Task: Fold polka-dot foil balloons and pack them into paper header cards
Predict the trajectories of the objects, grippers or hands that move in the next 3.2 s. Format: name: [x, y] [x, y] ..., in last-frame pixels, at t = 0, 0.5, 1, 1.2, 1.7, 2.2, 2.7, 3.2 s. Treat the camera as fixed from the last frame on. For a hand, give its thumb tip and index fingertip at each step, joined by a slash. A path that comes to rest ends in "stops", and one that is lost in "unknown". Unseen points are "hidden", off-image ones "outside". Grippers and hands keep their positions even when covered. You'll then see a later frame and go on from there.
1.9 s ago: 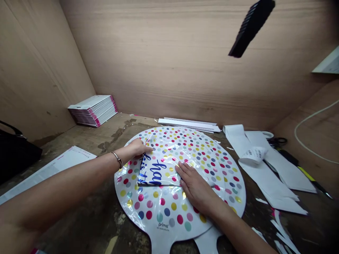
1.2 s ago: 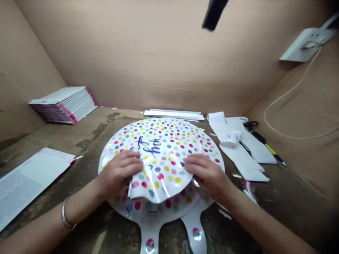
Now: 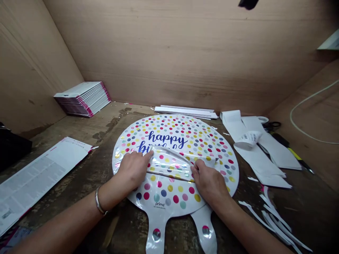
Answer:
polka-dot happy birthday foil balloon: [169, 166] [177, 165] [179, 167] [180, 170] [172, 186] [170, 163] [172, 164] [175, 166]
left hand: [145, 160]/[151, 152] [169, 164]/[171, 150] [168, 165]/[172, 151] [170, 178]/[173, 152] [159, 181]/[166, 180] [157, 169]/[155, 171] [158, 167]/[159, 168] [171, 181]/[173, 168]
right hand: [194, 166]/[195, 169] [182, 184]/[176, 167] [178, 155]/[179, 148] [180, 157]/[182, 158] [192, 192]/[173, 176] [185, 168]/[186, 171] [186, 169]/[179, 165] [187, 181]/[178, 160]

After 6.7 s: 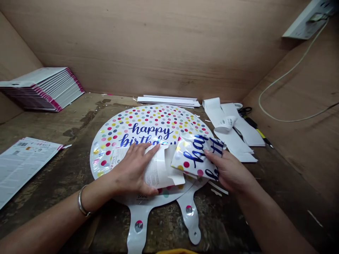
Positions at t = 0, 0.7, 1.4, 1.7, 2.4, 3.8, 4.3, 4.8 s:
polka-dot happy birthday foil balloon: [197, 157] [175, 168] hidden hidden hidden hidden hidden hidden
white printed paper header card: [144, 167] [144, 170] [150, 159] [152, 160] [148, 161] [149, 158] stops
left hand: [155, 192]/[159, 147] [154, 198]/[160, 150] [145, 193]/[160, 170] [150, 189]/[154, 172] [146, 183]/[150, 167] [145, 183]/[150, 167] [145, 182]/[151, 167] [141, 177]/[149, 165]
right hand: [197, 151]/[196, 145] [182, 167]/[186, 171] [178, 173]/[172, 168] [170, 181]/[162, 175] [155, 176]/[149, 177] [159, 175]/[153, 176] [148, 173]/[148, 177] [206, 181]/[200, 168]

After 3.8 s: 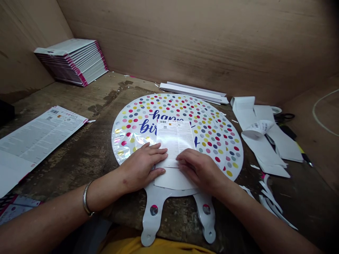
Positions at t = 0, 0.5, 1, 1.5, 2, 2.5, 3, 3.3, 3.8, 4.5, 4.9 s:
white printed paper header card: [175, 148] [176, 148] [177, 147] [174, 144] [175, 145] [174, 145] [174, 143] [174, 142] [175, 141] [174, 141] [188, 137]
left hand: [164, 171]/[170, 157] [163, 171]/[171, 157] [160, 165]/[169, 155] [159, 161]/[168, 153] [160, 164]/[167, 153] [162, 179]/[168, 153] [170, 177]/[173, 172] [167, 173]/[171, 171] [169, 167]/[167, 168] [166, 158]/[163, 139] [180, 159]/[166, 136]
right hand: [180, 167]/[174, 166] [170, 163]/[168, 167] [237, 186]/[230, 170] [190, 179]/[182, 165] [193, 168]/[194, 152] [192, 176]/[181, 163] [189, 176]/[180, 167] [190, 174]/[180, 168] [186, 168]/[183, 171] [182, 153]/[192, 152] [212, 153]/[213, 158]

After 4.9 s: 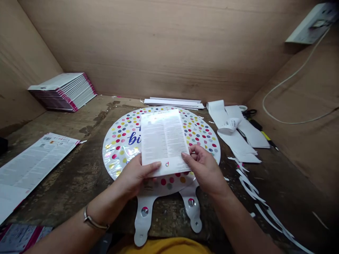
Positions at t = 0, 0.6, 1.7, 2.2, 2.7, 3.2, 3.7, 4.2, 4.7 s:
white printed paper header card: [164, 142] [165, 147] [126, 134] [62, 78] [57, 79] stops
left hand: [161, 161]/[151, 145] [168, 166]/[164, 156] [123, 138]/[132, 129] [59, 88]/[55, 85] [121, 147]/[129, 135] [137, 183]/[141, 186] [153, 168]/[154, 174] [152, 159]/[152, 162] [150, 160]/[153, 161]
right hand: [184, 152]/[188, 156] [191, 170]/[187, 162] unknown

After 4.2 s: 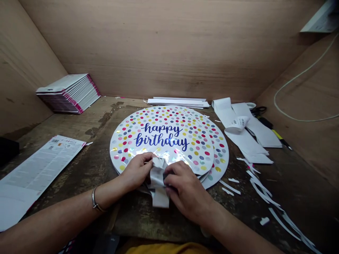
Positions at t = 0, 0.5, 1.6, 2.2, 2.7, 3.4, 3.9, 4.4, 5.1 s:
polka-dot happy birthday foil balloon: [162, 141] [162, 140] [234, 52] [197, 102] [167, 142] [165, 143] [162, 136] [162, 139] [163, 140]
left hand: [157, 160]/[157, 163] [156, 161]/[159, 163] [160, 146]/[160, 131] unknown
right hand: [167, 189]/[163, 189] [166, 171]/[162, 165] [290, 3]/[288, 16] unknown

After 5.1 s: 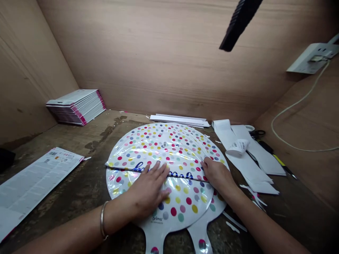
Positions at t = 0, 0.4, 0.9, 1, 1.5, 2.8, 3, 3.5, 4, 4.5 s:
polka-dot happy birthday foil balloon: [162, 159] [158, 161] [160, 160] [162, 161] [165, 158] [163, 168] [158, 156] [154, 164] [158, 165] [158, 168]
right hand: [202, 161]/[204, 164] [203, 191]/[204, 172] [191, 186]/[185, 171] [192, 186]/[186, 171] [202, 184]/[191, 178] [188, 174]/[185, 175] [185, 165]/[189, 174] [183, 165]/[187, 171] [183, 167]/[185, 158] [175, 172]/[170, 159]

